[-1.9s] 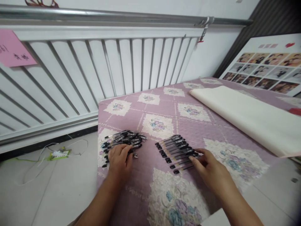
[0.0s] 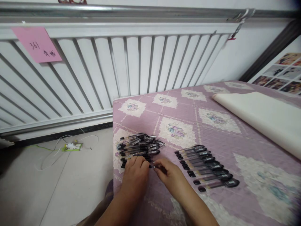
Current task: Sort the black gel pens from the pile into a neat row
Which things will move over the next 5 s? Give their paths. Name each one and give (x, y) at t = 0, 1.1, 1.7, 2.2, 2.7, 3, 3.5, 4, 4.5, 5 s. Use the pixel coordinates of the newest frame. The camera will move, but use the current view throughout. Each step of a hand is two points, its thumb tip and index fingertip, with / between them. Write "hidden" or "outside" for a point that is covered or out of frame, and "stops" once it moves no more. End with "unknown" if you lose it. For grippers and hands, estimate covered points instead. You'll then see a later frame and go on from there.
black gel pen: (136, 166) (140, 170) (142, 170) (143, 170) (147, 168) stops
left hand: (144, 166)/(148, 168) (149, 169)/(151, 169) (149, 169)/(152, 169) (151, 170)/(154, 170) (149, 167)/(153, 166) stops
right hand: (156, 168)/(153, 167) (156, 169)/(152, 167) (156, 170)/(152, 167) (156, 170)/(153, 165) (161, 166)/(159, 166) (161, 166)/(162, 172) (163, 166)/(161, 167) stops

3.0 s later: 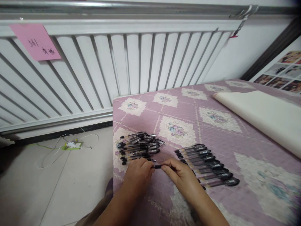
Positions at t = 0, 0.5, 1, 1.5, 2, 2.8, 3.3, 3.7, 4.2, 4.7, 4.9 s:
black gel pen: (147, 168) (148, 166) (147, 167) (147, 167) (147, 167) (133, 158) (133, 159) (137, 160) (139, 161) (146, 163) (147, 161)
black and clear pen cap: hidden hidden hidden hidden hidden hidden (156, 155) (160, 154) (165, 156) (162, 162) (165, 161)
left hand: (150, 167)/(154, 166) (150, 166)/(153, 165) (150, 166)/(153, 165) (149, 166)/(152, 166) (149, 167)/(152, 166) (137, 155)/(139, 150) (139, 157)/(143, 152) (142, 159)/(146, 152) (144, 161)/(149, 157) (147, 163)/(150, 157) (145, 162)/(148, 157)
right hand: (162, 165)/(162, 171) (163, 164)/(161, 166) (163, 165)/(162, 168) (162, 164)/(161, 169) (162, 164)/(160, 167) (157, 158)/(155, 153) (158, 159)/(154, 153) (162, 157)/(158, 153) (167, 154)/(164, 153) (158, 160)/(155, 160) (161, 158)/(159, 158)

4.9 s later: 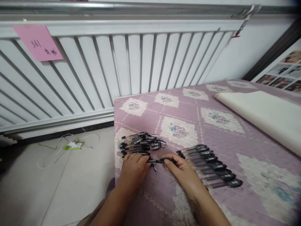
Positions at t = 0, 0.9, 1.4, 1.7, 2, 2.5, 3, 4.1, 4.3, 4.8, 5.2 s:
black gel pen: (149, 161) (149, 165) (168, 167) (204, 162) (209, 164) (205, 166) (207, 165) hidden hidden hidden hidden
black and clear pen cap: (167, 161) (166, 164) (183, 159) (222, 160) (225, 161) (220, 162) hidden hidden hidden hidden hidden
left hand: (147, 162)/(150, 158) (152, 164)/(152, 163) (160, 174)/(163, 167) (160, 174)/(164, 170) (159, 173)/(163, 169) (158, 173)/(162, 168) (145, 157)/(149, 153) (146, 167)/(147, 168) (147, 167)/(148, 168) (147, 165)/(149, 164) (147, 166)/(150, 165)
right hand: (163, 159)/(161, 158) (161, 160)/(160, 163) (181, 154)/(181, 153) (219, 156)/(217, 152) (224, 157)/(222, 152) (221, 157)/(219, 152) (217, 152)/(213, 149) (159, 170)/(157, 170) (162, 165)/(159, 165) (164, 158)/(162, 158) (160, 161)/(158, 160)

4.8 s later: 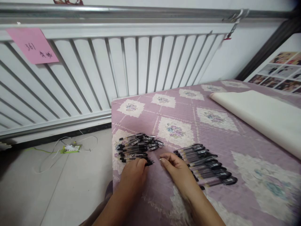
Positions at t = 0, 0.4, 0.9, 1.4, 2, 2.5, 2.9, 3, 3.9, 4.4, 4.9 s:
black gel pen: (139, 166) (140, 167) (140, 168) (142, 168) (143, 169) (143, 167) (143, 168) (142, 168) (145, 166) (145, 167) (141, 166)
left hand: (144, 166)/(147, 165) (145, 167)/(148, 165) (145, 168)/(148, 167) (146, 168)/(150, 168) (148, 169)/(152, 168) (146, 167)/(151, 166) (147, 167)/(151, 167) (147, 167)/(151, 166) (144, 166)/(148, 166) (144, 167)/(147, 168) (141, 165)/(144, 167)
right hand: (161, 158)/(159, 158) (157, 162)/(155, 160) (157, 166)/(154, 165) (158, 168)/(154, 166) (157, 164)/(156, 169) (157, 164)/(155, 166) (157, 166)/(153, 164) (156, 166)/(153, 165) (159, 162)/(159, 167) (158, 159)/(163, 174) (154, 163)/(156, 169)

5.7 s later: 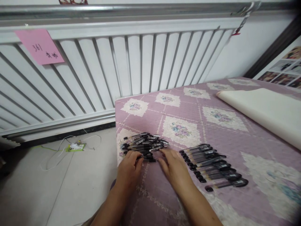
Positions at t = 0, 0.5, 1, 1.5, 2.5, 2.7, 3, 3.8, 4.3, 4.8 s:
black gel pen: (137, 158) (138, 157) (140, 157) (141, 157) (146, 160) (146, 160) (147, 162) (154, 165) (189, 169) (219, 170)
black and clear pen cap: hidden (161, 154) (163, 156) (165, 159) (161, 161) (161, 161) (161, 161) (168, 162) (205, 163) (239, 166)
left hand: (140, 157)/(142, 156) (143, 158)/(146, 153) (142, 158)/(146, 154) (142, 157)/(147, 154) (146, 162)/(151, 158) (146, 162)/(150, 157) (147, 162)/(150, 162) (157, 167)/(158, 163) (163, 177)/(165, 163) (164, 176)/(166, 168)
right hand: (160, 158)/(158, 150) (162, 156)/(158, 148) (165, 157)/(163, 157) (165, 160)/(164, 158) (161, 163)/(157, 159) (161, 162)/(157, 158) (161, 162)/(157, 159) (166, 160)/(165, 158) (206, 156)/(201, 152) (238, 161)/(234, 155)

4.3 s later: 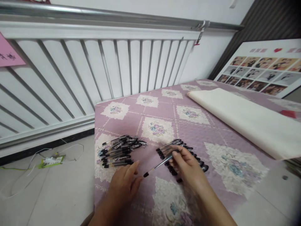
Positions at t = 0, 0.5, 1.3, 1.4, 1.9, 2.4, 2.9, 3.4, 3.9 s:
black gel pen: (161, 163) (186, 160) (184, 161) (183, 162) (183, 162) (183, 162) hidden hidden hidden
black and clear pen cap: (173, 156) (199, 154) (196, 155) (195, 156) hidden hidden hidden hidden hidden
left hand: (137, 176)/(139, 162) (139, 174)/(141, 166) (140, 176)/(142, 168) (140, 176)/(142, 168) (141, 177)/(142, 168) (140, 177)/(142, 169) (141, 177)/(142, 169) (129, 166)/(131, 159) (123, 164)/(124, 163)
right hand: (172, 150)/(170, 147) (198, 149)/(196, 145) (197, 151)/(196, 147) (200, 151)/(197, 146) (194, 152)/(190, 146) (192, 152)/(192, 145) (163, 162)/(164, 149) (163, 159)/(162, 149) (141, 159)/(136, 156)

